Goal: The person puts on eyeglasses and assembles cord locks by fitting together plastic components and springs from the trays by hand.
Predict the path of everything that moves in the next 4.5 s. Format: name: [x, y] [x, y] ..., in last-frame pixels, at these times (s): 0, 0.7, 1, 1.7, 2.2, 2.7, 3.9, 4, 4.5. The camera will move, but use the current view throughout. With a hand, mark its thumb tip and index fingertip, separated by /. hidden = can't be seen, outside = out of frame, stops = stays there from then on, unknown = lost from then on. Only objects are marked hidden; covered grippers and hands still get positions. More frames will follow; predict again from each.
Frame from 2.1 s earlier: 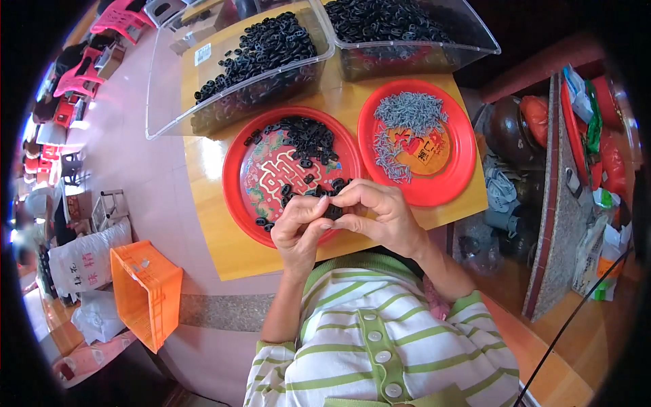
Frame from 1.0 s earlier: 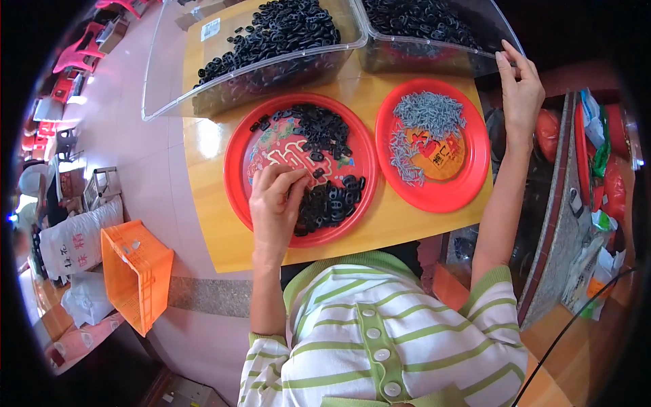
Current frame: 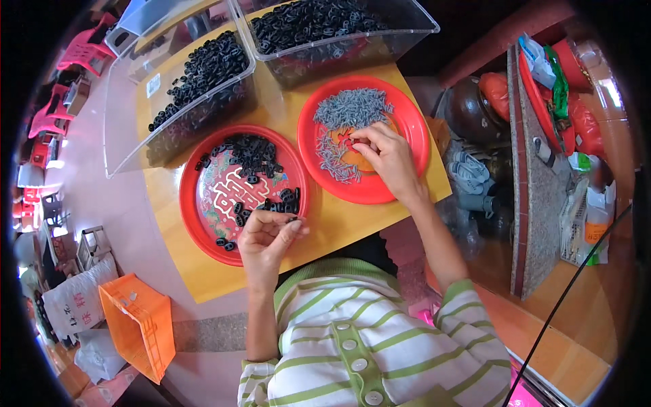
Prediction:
small black cord lock plunger: [295, 219] [317, 226] [320, 213] [327, 182] [294, 195] [283, 197] [265, 213] [260, 219] [255, 222]
small metal spring: hidden hidden [361, 155] [334, 179] [299, 194] [287, 197] hidden hidden hidden
left hand: [294, 224]/[286, 220] [312, 231]/[309, 228] [321, 225]/[321, 218] [324, 188]/[326, 175] [290, 201]/[294, 194] [279, 202]/[283, 195] [261, 218]/[266, 212] [256, 223]/[261, 218] [251, 228]/[254, 222]
right hand: [360, 145]/[361, 138] [362, 153]/[365, 149] [367, 152]/[367, 152] [346, 179]/[342, 172] [311, 192]/[307, 188] [296, 194]/[294, 191] [279, 204]/[273, 199] [273, 195]/[269, 188] [259, 185]/[257, 174]

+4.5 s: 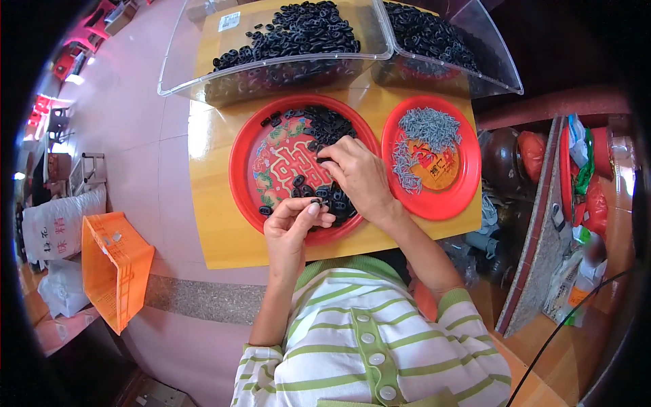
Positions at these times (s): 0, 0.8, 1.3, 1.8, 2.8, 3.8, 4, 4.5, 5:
small black cord lock plunger: [316, 201] [318, 195] [320, 191] [327, 193] [333, 192] [337, 193] hidden hidden hidden
black oval cord lock housing: [321, 160] [333, 186] [347, 188] [341, 193] [341, 191] [342, 190] [340, 188] [343, 188] [350, 199]
left hand: [311, 206]/[314, 201] [315, 201]/[316, 193] [315, 197]/[318, 191] [323, 199]/[325, 196] [332, 200]/[335, 194] [335, 198]/[339, 194] [327, 193]/[333, 195] [326, 190]/[335, 190] [340, 205]/[341, 186]
right hand: [327, 164]/[329, 153] [346, 192]/[342, 179] [352, 194]/[347, 182] [355, 194]/[346, 182] [353, 196]/[347, 188] [353, 195]/[349, 187] [349, 199]/[348, 182] [349, 201]/[354, 180] [353, 213]/[358, 193]

